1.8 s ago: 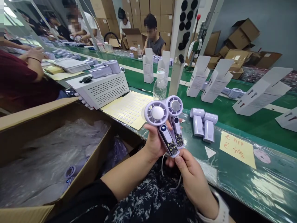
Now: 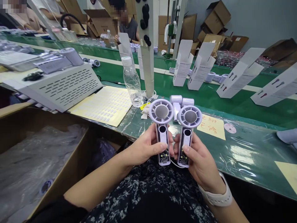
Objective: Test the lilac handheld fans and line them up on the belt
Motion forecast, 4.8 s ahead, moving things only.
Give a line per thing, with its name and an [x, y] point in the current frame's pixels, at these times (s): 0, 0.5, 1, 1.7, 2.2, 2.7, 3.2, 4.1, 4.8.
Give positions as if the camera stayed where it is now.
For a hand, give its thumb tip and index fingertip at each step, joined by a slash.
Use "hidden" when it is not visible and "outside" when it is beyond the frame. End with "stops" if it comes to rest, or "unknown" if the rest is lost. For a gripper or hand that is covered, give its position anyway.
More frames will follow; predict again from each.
lilac handheld fan: [162, 129] [161, 130] [156, 124] [159, 125] [159, 126] [160, 130] [162, 131] [161, 135] [172, 138]
lilac handheld fan: [187, 133] [186, 134] [186, 135] [188, 136] [186, 136] [186, 137] [189, 139] [191, 145] [198, 142]
small black round display cover: [162, 129] [161, 131] [156, 125] [160, 126] [160, 126] [160, 131] [164, 134] hidden hidden
left hand: [168, 145]/[169, 131] [168, 145]/[169, 135] [162, 134]/[160, 128] [166, 134]/[162, 127] [167, 134]/[163, 129] [167, 140]/[165, 132] [172, 140]/[165, 129] [164, 132]/[170, 133] [170, 144]/[171, 131]
right hand: [182, 143]/[178, 136] [180, 144]/[177, 136] [182, 141]/[178, 138] [184, 142]/[180, 137] [182, 139]/[177, 138] [182, 141]/[176, 139] [196, 138]/[179, 141] [196, 133]/[184, 141] [201, 134]/[195, 126]

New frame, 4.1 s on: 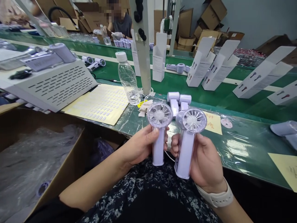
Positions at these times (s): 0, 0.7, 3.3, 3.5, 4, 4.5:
lilac handheld fan: [159, 131] [169, 134] [165, 135] [164, 139] [163, 139] [158, 135]
lilac handheld fan: [188, 140] [195, 138] hidden hidden hidden hidden
small black round display cover: hidden hidden hidden [165, 138] [170, 146] hidden
left hand: [162, 129]/[167, 130] [168, 140]/[169, 127] [163, 132]/[162, 114] [167, 138]/[166, 123] [167, 146]/[172, 136] [171, 146]/[169, 136]
right hand: [193, 128]/[182, 136] [198, 129]/[192, 122] unknown

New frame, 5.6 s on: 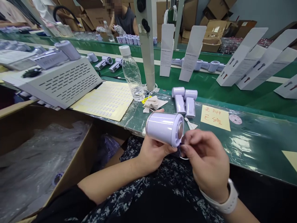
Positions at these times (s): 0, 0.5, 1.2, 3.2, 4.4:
lilac handheld fan: [166, 133] [143, 147] [177, 188] [159, 141] hidden
small black round display cover: hidden [188, 157] [191, 144] [181, 144] [172, 143]
left hand: [181, 149]/[167, 115] [135, 116]/[170, 121] [186, 158]/[186, 155] [156, 117]/[167, 131] unknown
right hand: [182, 144]/[190, 146] [199, 170]/[197, 184] [195, 167]/[194, 175] [180, 144]/[192, 135] [170, 142]/[184, 138]

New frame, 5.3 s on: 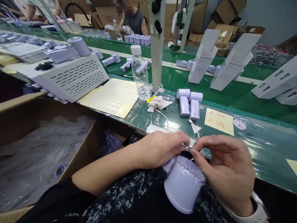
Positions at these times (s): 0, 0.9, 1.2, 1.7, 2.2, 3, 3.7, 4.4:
lilac handheld fan: [182, 180] [164, 140] [172, 142] [172, 141] [171, 138] hidden hidden hidden
lilac handheld fan: [184, 101] [184, 101] [184, 101] [184, 101] [184, 101] [184, 101] [156, 118] [147, 111]
lilac handheld fan: [195, 104] [195, 104] [195, 104] [195, 104] [195, 104] [195, 104] [170, 113] [160, 99]
white charging cable: [167, 123] [167, 123] [167, 123] [167, 123] [167, 123] [167, 123] [167, 123] [166, 164]
small black round display cover: [187, 147] [196, 143] [174, 146] [175, 144] [172, 145] hidden hidden hidden
left hand: [185, 147]/[188, 155] [154, 111]/[171, 126] [159, 111]/[176, 127] [158, 112]/[175, 122] [160, 110]/[172, 121] [157, 144]/[155, 152] [153, 111]/[162, 116] [127, 100]/[155, 113]
right hand: [194, 149]/[208, 144] [194, 141]/[207, 132] [174, 147]/[189, 142] [174, 143]/[188, 141] [171, 145]/[180, 131] [199, 111]/[200, 109] [161, 130]/[160, 122] [161, 140]/[163, 150]

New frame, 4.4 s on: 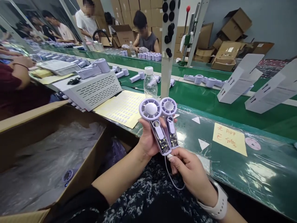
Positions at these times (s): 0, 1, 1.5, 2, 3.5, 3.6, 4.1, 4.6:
lilac handheld fan: [155, 124] [150, 132] [146, 120] [164, 122] [172, 134] [172, 134] [170, 138] [171, 136]
lilac handheld fan: [170, 120] [160, 122] [150, 113] hidden [197, 145] [198, 145] [201, 150] [202, 148]
white charging cable: [173, 182] [160, 178] [212, 147] stops
left hand: [140, 116]/[163, 128] [131, 129]/[159, 138] [134, 119]/[156, 123] [164, 125]/[171, 118] [178, 151]/[179, 135] [178, 151]/[179, 135] [177, 147]/[178, 138] [180, 145]/[178, 139]
right hand: [168, 155]/[170, 165] [175, 151]/[173, 166] [193, 141]/[190, 145] unknown

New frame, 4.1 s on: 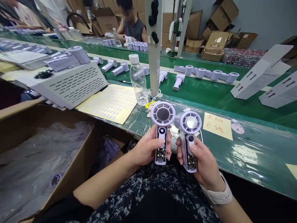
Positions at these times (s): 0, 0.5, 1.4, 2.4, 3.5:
lilac handheld fan: [162, 130] [164, 128] [163, 126] [177, 136] [174, 134]
lilac handheld fan: [190, 138] [190, 136] [190, 132] [201, 141] [202, 143]
left hand: [168, 137]/[169, 128] [170, 136]/[168, 130] [170, 140]/[168, 129] [175, 148]/[171, 131] [174, 138]/[176, 125]
right hand: [187, 140]/[180, 139] [188, 141]/[181, 138] [186, 142]/[181, 136] [209, 137]/[194, 134] [212, 133]/[202, 126]

